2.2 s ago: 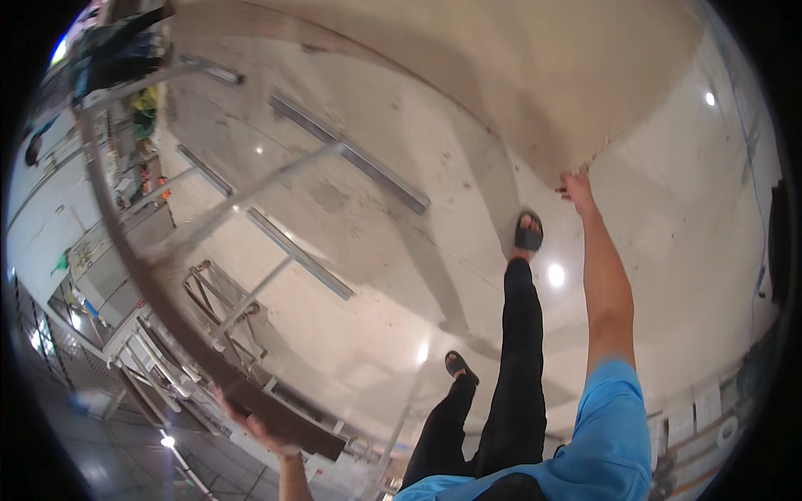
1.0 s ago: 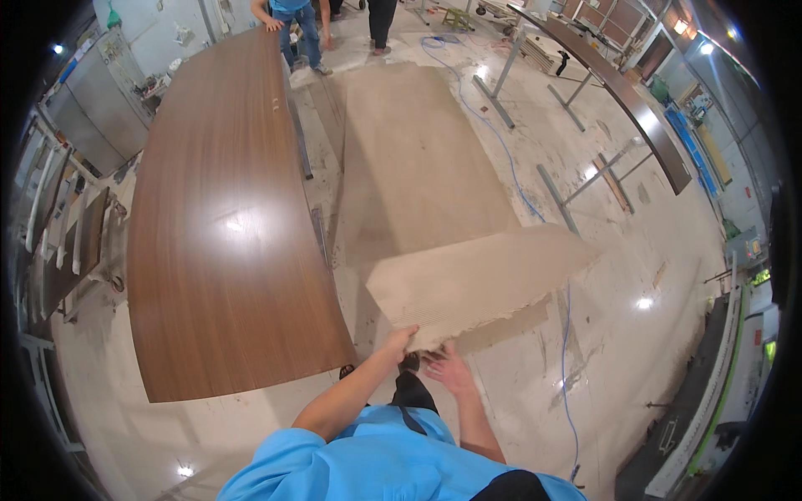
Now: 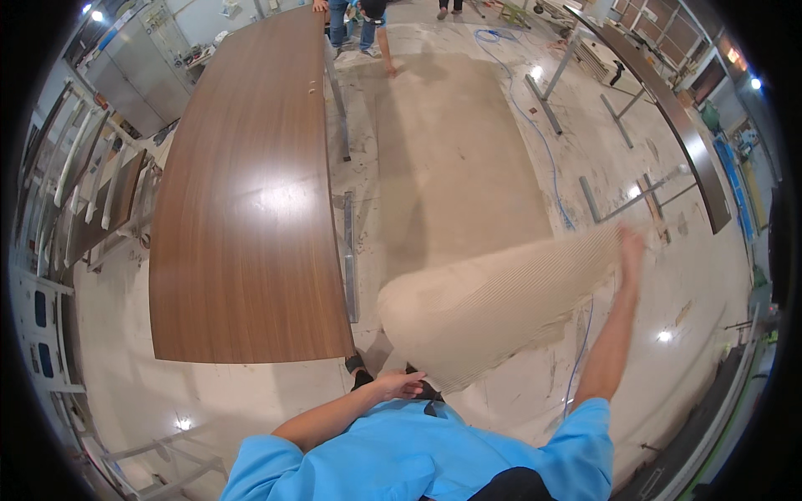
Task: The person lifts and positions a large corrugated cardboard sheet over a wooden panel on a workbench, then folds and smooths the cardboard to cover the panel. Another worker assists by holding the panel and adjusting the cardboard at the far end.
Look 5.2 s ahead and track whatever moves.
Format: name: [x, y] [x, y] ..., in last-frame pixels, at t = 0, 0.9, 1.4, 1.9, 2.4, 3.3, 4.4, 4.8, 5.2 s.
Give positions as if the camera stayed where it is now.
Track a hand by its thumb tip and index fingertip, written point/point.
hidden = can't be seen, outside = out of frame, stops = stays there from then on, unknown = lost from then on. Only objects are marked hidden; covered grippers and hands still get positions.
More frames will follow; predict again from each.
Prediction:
corrugated cardboard sheet: [457, 213] [516, 240] [531, 215] [561, 232] [571, 235] [623, 218] [491, 132] [477, 153] [461, 146]
left hand: [420, 372]/[422, 376] [405, 362]/[409, 363] [449, 316]/[457, 332] [475, 305]/[470, 322] [488, 314]/[485, 331] [579, 302]/[577, 312] [564, 225]/[548, 214] [528, 327]/[541, 305] [511, 340]/[531, 308]
right hand: [621, 227]/[628, 235] [685, 102]/[686, 115] [691, 83]/[693, 93] [718, 75]/[717, 79] [720, 82]/[740, 103] unknown

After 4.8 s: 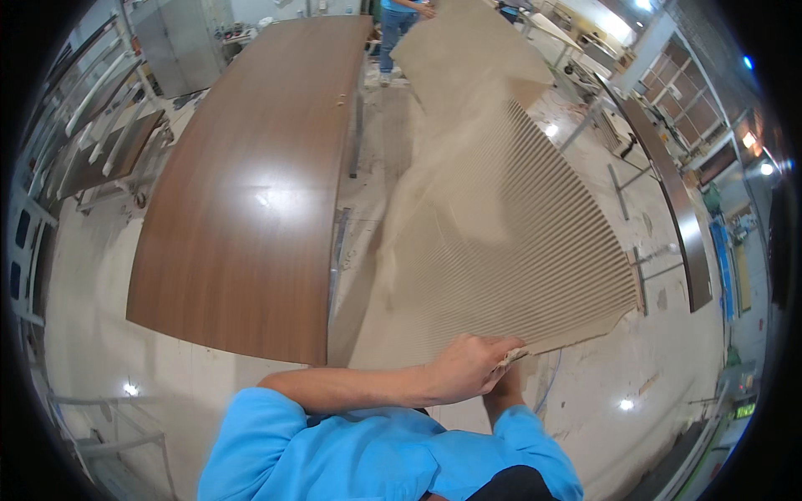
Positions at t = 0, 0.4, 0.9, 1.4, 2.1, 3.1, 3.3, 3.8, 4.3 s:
corrugated cardboard sheet: [482, 200] [469, 191] [467, 202] [460, 212] [549, 190] [437, 249] [428, 268] [384, 268] [404, 242]
dark wood-grain panel: [261, 169] [261, 169] [261, 169] [261, 169] [261, 169] [261, 169] [261, 169] [261, 169] [246, 182]
left hand: [500, 367]/[516, 348] [485, 374]/[508, 348] [490, 402]/[519, 375] [525, 368]/[527, 356] [416, 354]/[402, 320] [347, 396]/[360, 392] [334, 400]/[344, 396] [310, 390]/[319, 383] [253, 331]/[265, 333]
right hand: [483, 353]/[485, 353] [492, 327]/[496, 325] [484, 333]/[491, 331] [505, 365]/[524, 317] [531, 346]/[524, 337] [617, 370]/[608, 361] [598, 396]/[590, 379] [452, 358]/[458, 349] [499, 382]/[498, 373]

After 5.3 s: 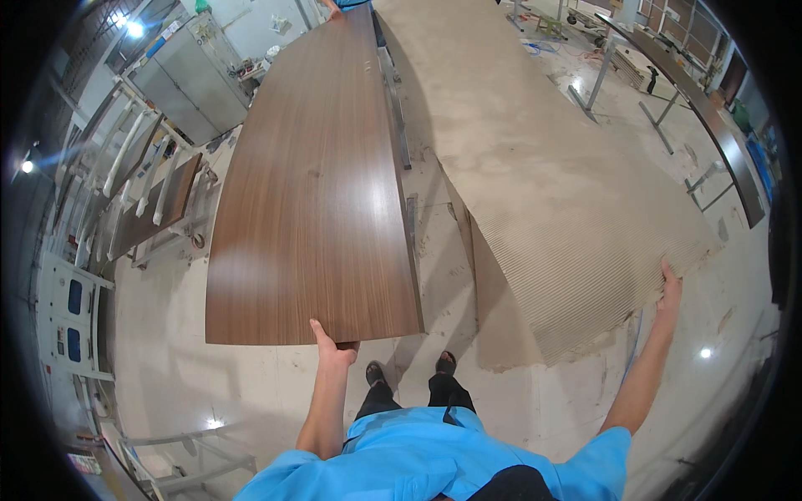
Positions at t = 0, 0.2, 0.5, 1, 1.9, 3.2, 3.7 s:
corrugated cardboard sheet: [533, 163] [533, 155] [552, 150] [535, 209] [461, 257] [457, 254] [409, 367]
dark wood-grain panel: [313, 169] [311, 169] [307, 172] [313, 181] [310, 204] [308, 196] [300, 243]
left hand: [309, 320]/[336, 322] [300, 317]/[325, 318] [297, 313]/[324, 315] [301, 310]/[329, 313] [320, 316]/[341, 324] [337, 343]/[341, 347] [261, 379]/[269, 376]
right hand: [667, 259]/[668, 253] [690, 248]/[692, 244] [727, 248]/[722, 242] [627, 349]/[636, 337] [337, 397]/[337, 391] [296, 398]/[295, 400] [298, 404]/[303, 407]

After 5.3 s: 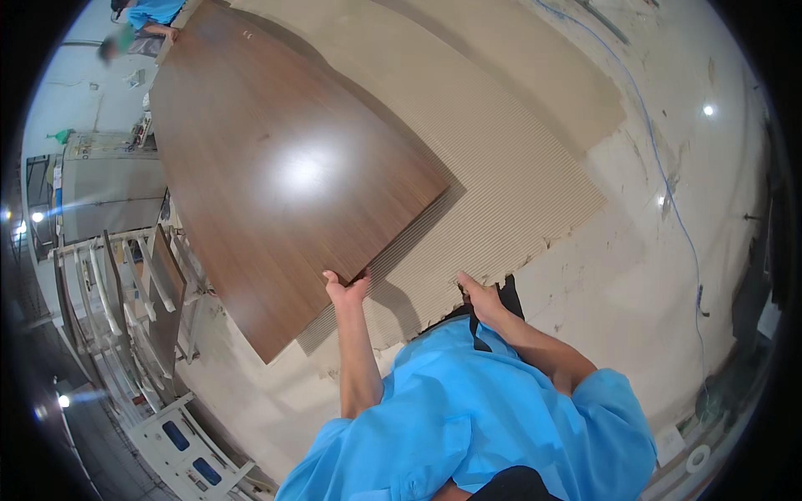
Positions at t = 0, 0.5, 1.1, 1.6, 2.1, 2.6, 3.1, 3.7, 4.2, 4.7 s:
corrugated cardboard sheet: [482, 169] [481, 171] [477, 169] [476, 166] [478, 167] [482, 174] [479, 174] [480, 168] [465, 150] [447, 115]
dark wood-grain panel: [282, 157] [278, 159] [276, 153] [277, 152] [276, 151] [282, 157] [280, 159] [282, 158] [283, 149] [262, 217]
left hand: [326, 270]/[340, 263] [317, 272]/[333, 269] [319, 271]/[338, 265] [319, 275]/[337, 272] [320, 272]/[337, 270] [320, 273]/[336, 275] [319, 276]/[335, 277] [320, 275]/[337, 274] [362, 270]/[366, 267] [509, 269]/[515, 248]
right hand: [462, 274]/[459, 269] [459, 276]/[456, 272] [459, 282]/[452, 282] [471, 291]/[467, 293] [468, 293]/[465, 287] [468, 294]/[464, 294] [469, 294]/[463, 298] [469, 292]/[464, 292] [471, 295]/[470, 291] [502, 297]/[497, 285]

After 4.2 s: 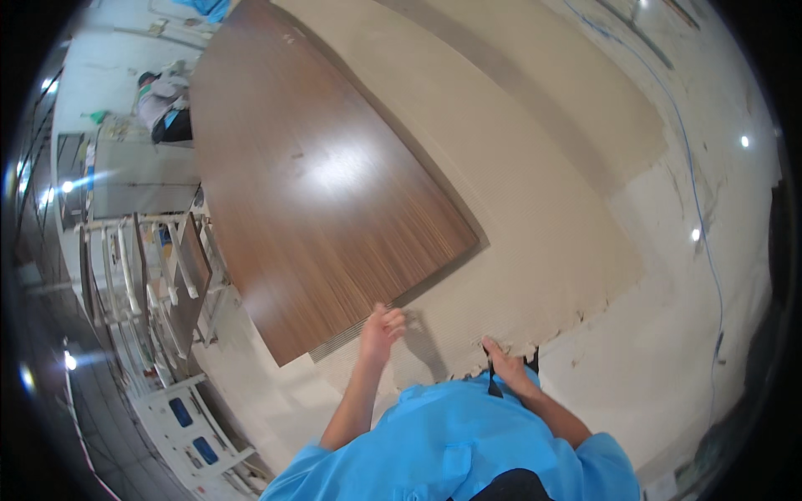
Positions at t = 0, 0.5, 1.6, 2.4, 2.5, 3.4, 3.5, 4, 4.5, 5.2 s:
corrugated cardboard sheet: [501, 188] [484, 152] [327, 165] [385, 167] [379, 167] [355, 177] [362, 184] [378, 183] [355, 164] [367, 176]
dark wood-grain panel: [313, 169] [293, 216] stops
left hand: [382, 304]/[387, 299] [529, 324]/[538, 303] [443, 302]/[454, 286] [455, 333]/[465, 325] [457, 330]/[467, 318] [489, 357]/[487, 344] [486, 359]/[485, 346] [466, 359]/[471, 342] [476, 370]/[480, 359] [472, 373]/[471, 364]
right hand: [488, 341]/[489, 335] [520, 345]/[516, 332] [382, 240]/[388, 234] [399, 264]/[377, 232] [398, 263]/[377, 232] [422, 283]/[398, 261] [447, 305]/[419, 286] [434, 331]/[418, 322] [386, 235]/[368, 225] [402, 253]/[384, 218]

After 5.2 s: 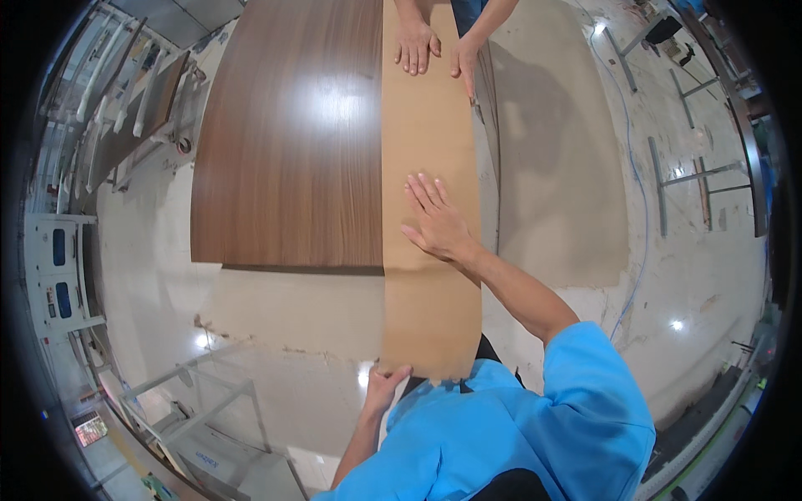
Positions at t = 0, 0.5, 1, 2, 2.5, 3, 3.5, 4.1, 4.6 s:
corrugated cardboard sheet: [429, 144] [418, 201] [415, 197] [416, 153] [439, 109] [417, 105] [389, 57] [363, 60] [428, 82]
corrugated cardboard sheet: [558, 150] [558, 150] [558, 150] [558, 150] [558, 150] [558, 150] [538, 214] [572, 187] [606, 153]
left hand: [409, 368]/[407, 358] [404, 350]/[409, 343] [397, 232]/[411, 238] [440, 200]/[426, 184] [436, 201]/[418, 179] [406, 204]/[386, 188] [361, 206]/[338, 196] [321, 222]/[316, 214] [419, 205]/[402, 191]
right hand: [407, 228]/[413, 189] [411, 258]/[408, 242] [412, 246]/[403, 245] [461, 192]/[474, 185] [475, 192]/[482, 184] [561, 291]/[560, 290] [581, 281]/[580, 288] [612, 267]/[610, 267] [623, 230]/[628, 225]

